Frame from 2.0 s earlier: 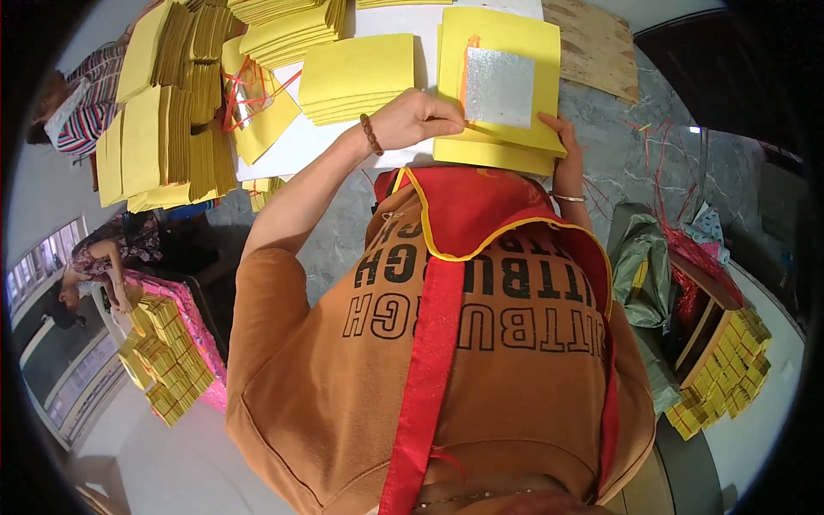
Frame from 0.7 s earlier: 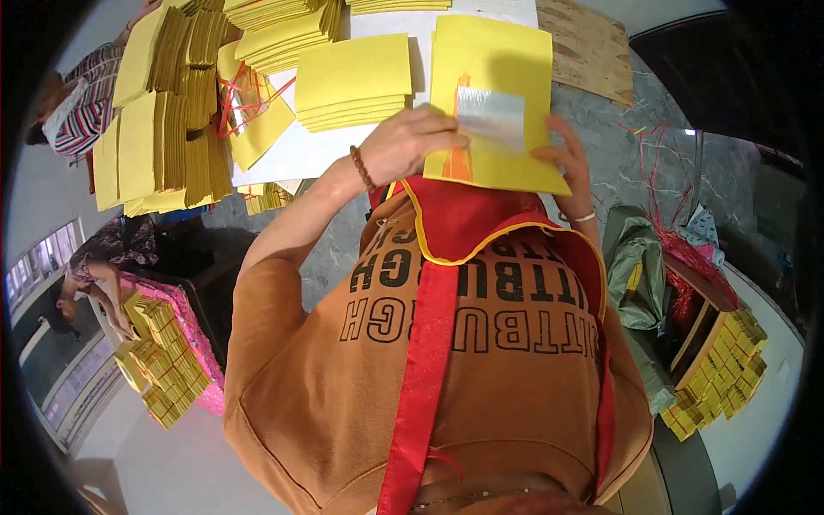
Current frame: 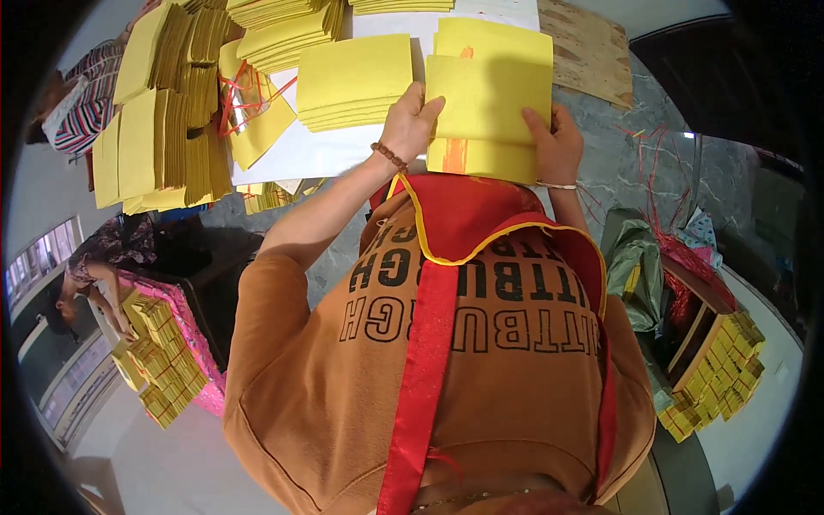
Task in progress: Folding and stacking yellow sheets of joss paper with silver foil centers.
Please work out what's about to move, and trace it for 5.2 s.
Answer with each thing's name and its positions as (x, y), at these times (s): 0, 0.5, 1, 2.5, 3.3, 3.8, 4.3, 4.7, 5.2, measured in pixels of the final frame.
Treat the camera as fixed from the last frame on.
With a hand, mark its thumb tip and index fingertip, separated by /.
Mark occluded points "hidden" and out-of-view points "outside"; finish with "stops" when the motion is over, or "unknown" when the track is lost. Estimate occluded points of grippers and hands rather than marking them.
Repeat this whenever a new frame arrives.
yellow joss paper sheaf with silver foil: (488, 100) (488, 100) (489, 101) (352, 70) stops
left hand: (439, 100)/(434, 100) (451, 125)/(446, 84) (483, 162)/(492, 117) (346, 105)/(355, 73) (366, 113)/(377, 66) (444, 172)/(465, 127) (449, 147)/(448, 141) (446, 135)/(443, 136) (445, 156)/(471, 150)
right hand: (528, 110)/(535, 108) (523, 107)/(533, 105) (510, 121)/(564, 94) (543, 128)/(547, 109) (533, 135)/(540, 115) (533, 134)/(535, 116) (561, 123)/(534, 115) (564, 130)/(536, 117) (528, 150)/(531, 126)

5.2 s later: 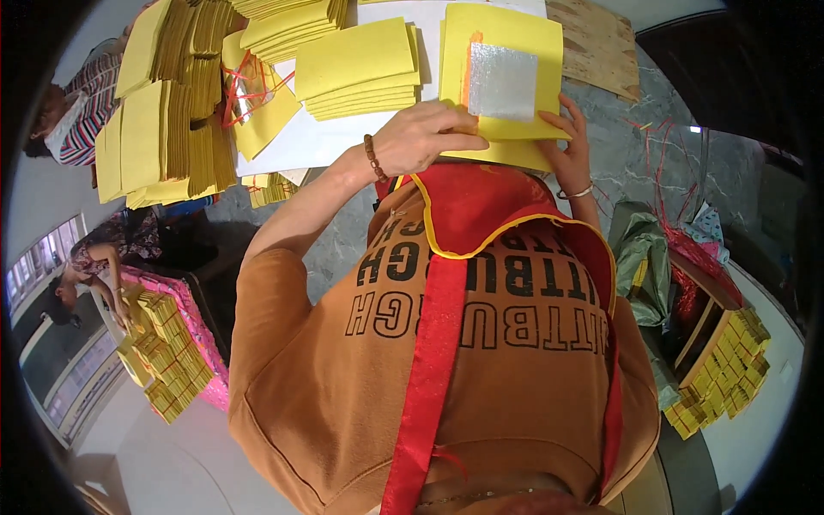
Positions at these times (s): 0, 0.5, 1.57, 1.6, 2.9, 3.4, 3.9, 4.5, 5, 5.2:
yellow joss paper sheaf with silver foil: (502, 81) (503, 81) (505, 105) (505, 103) (503, 90) (502, 95) (502, 95) (369, 36) (355, 60) (357, 59)
left hand: (454, 143)/(480, 137) (453, 154)/(477, 133) (449, 124)/(448, 120) (451, 115)/(445, 114) (480, 106)/(482, 69) (503, 152)/(515, 106) (493, 133)/(514, 103) (352, 62)/(372, 28) (362, 97)/(370, 66) (366, 99)/(370, 67)
right hand: (537, 138)/(541, 114) (538, 137)/(542, 114) (547, 146)/(545, 133) (548, 140)/(546, 126) (541, 104)/(549, 90) (522, 123)/(538, 101) (547, 128)/(546, 112) (585, 118)/(572, 103) (570, 116)/(565, 106) (557, 118)/(558, 106)

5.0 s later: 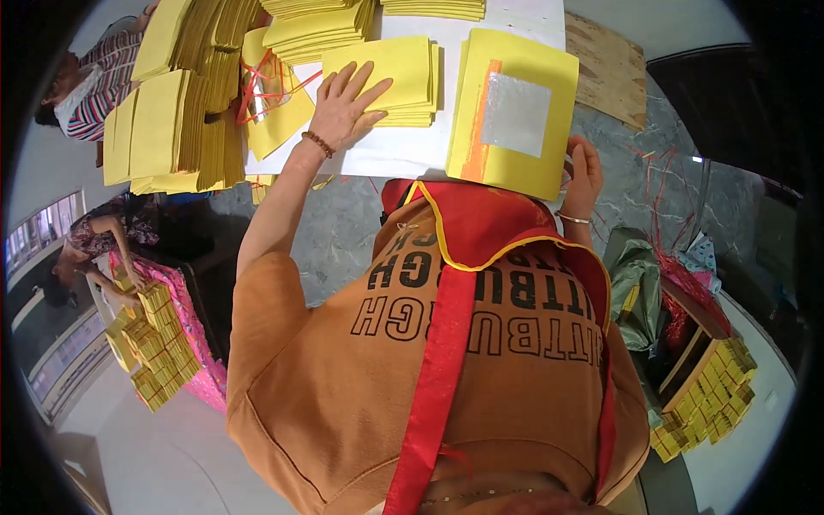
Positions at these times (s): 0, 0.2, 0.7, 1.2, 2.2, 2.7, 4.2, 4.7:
yellow joss paper sheaf with silver foil: (515, 113) (515, 113) (515, 113) (515, 113) (515, 112) (514, 111) (515, 132) (513, 117)
left hand: (380, 109)/(390, 80) (383, 112)/(390, 80) (416, 99)/(419, 75) (473, 165)/(474, 156) (470, 155)/(480, 148) (462, 182)/(480, 163) (458, 150)/(462, 134) (468, 109)/(455, 109)
right hand: (578, 147)/(574, 137) (565, 149)/(568, 137) (540, 160)/(550, 145) (556, 150)/(549, 141) (540, 169)/(550, 146) (545, 163)/(551, 145) (543, 182)/(544, 168) (546, 138)/(560, 126)

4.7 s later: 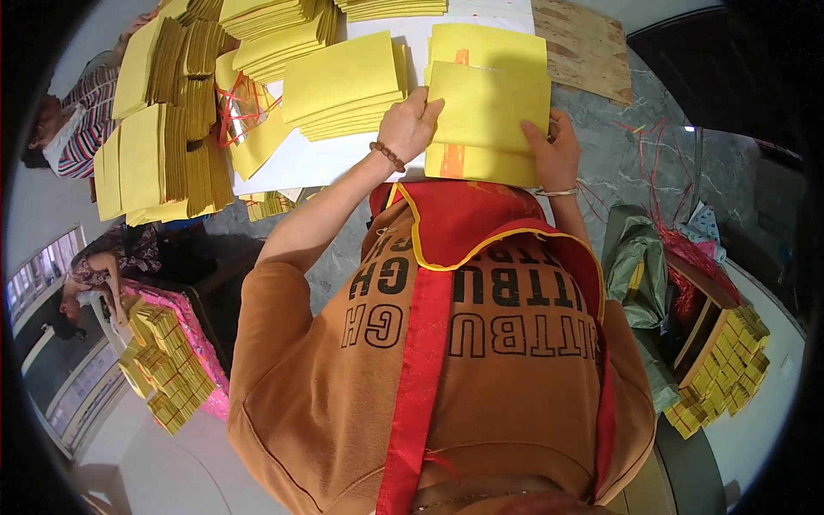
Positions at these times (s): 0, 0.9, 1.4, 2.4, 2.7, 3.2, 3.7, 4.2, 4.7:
yellow joss paper sheaf with silver foil: (487, 107) (486, 110) (485, 111) (338, 75) (342, 81) (336, 77) stops
left hand: (440, 105)/(428, 106) (482, 130)/(491, 93) (486, 146)/(494, 104) (323, 99)/(341, 68) (350, 112)/(346, 83) (360, 91)/(356, 70) (447, 169)/(453, 150) (441, 144)/(442, 145) (439, 144)/(438, 146)
right hand: (524, 124)/(537, 110) (522, 121)/(533, 111) (515, 140)/(544, 114) (556, 129)/(549, 119) (540, 133)/(544, 118) (516, 153)/(525, 133) (527, 142)/(525, 130) (560, 134)/(532, 127) (562, 136)/(531, 128)

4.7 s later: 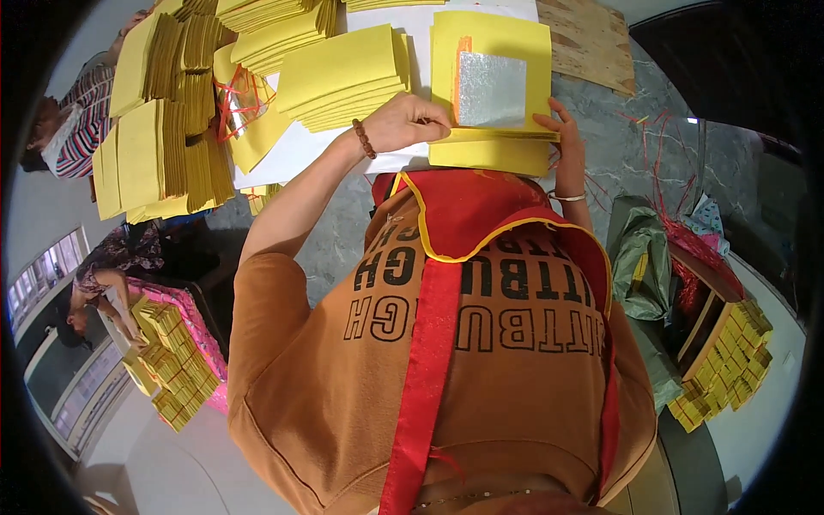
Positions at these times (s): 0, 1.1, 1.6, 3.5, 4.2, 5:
yellow joss paper sheaf with silver foil: (492, 90) (492, 89) (494, 90) (486, 111) (486, 112) (339, 62)
left hand: (443, 133)/(442, 134) (446, 128)/(445, 134) (451, 140)/(455, 122) (473, 134)/(479, 102) (477, 152)/(483, 110) (315, 89)/(331, 61)
right hand: (567, 124)/(535, 116) (555, 138)/(541, 112) (532, 135)/(536, 116) (514, 123)/(526, 105) (526, 139)/(533, 117) (543, 98)/(544, 78)

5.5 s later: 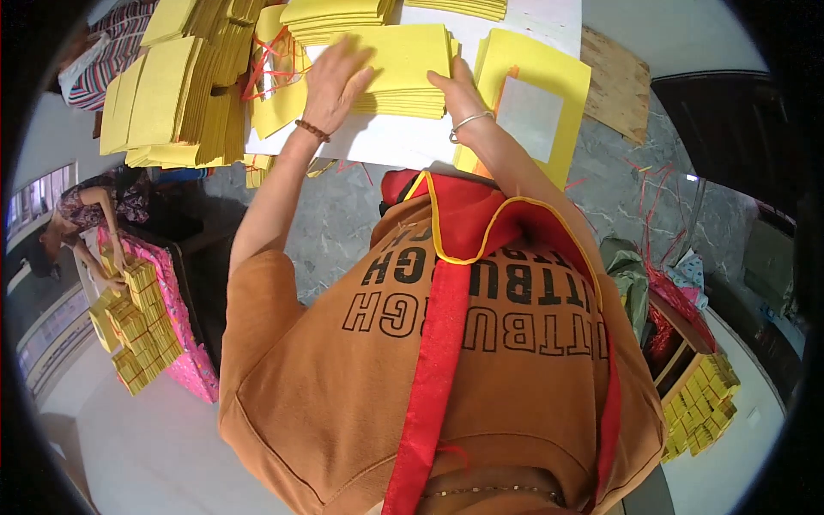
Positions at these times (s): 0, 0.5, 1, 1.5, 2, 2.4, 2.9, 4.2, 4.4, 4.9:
yellow joss paper sheaf with silver foil: (390, 57) (391, 67) (365, 80) hidden hidden hidden hidden hidden hidden hidden
stack of folded yellow joss paper: (390, 72) (392, 76) (371, 81) (355, 80) (360, 94) (363, 96) (360, 72) (373, 68) (368, 75) (363, 79)
left hand: (373, 82)/(369, 51) (358, 68)/(355, 73) (336, 103)/(332, 88) (345, 133)/(323, 89) (356, 138)/(341, 106) (361, 144)/(351, 119) (348, 122)/(323, 79) (355, 110)/(267, 50) (351, 115)/(288, 55) (370, 114)/(315, 46)
right hand: (427, 68)/(437, 57) (427, 77)/(430, 69) (409, 77)/(418, 59) (409, 108)/(412, 19) (395, 117)/(407, 41) (392, 121)/(409, 47) (400, 100)/(422, 8) (415, 91)/(423, 37) (404, 92)/(417, 37) (383, 120)/(370, 33)

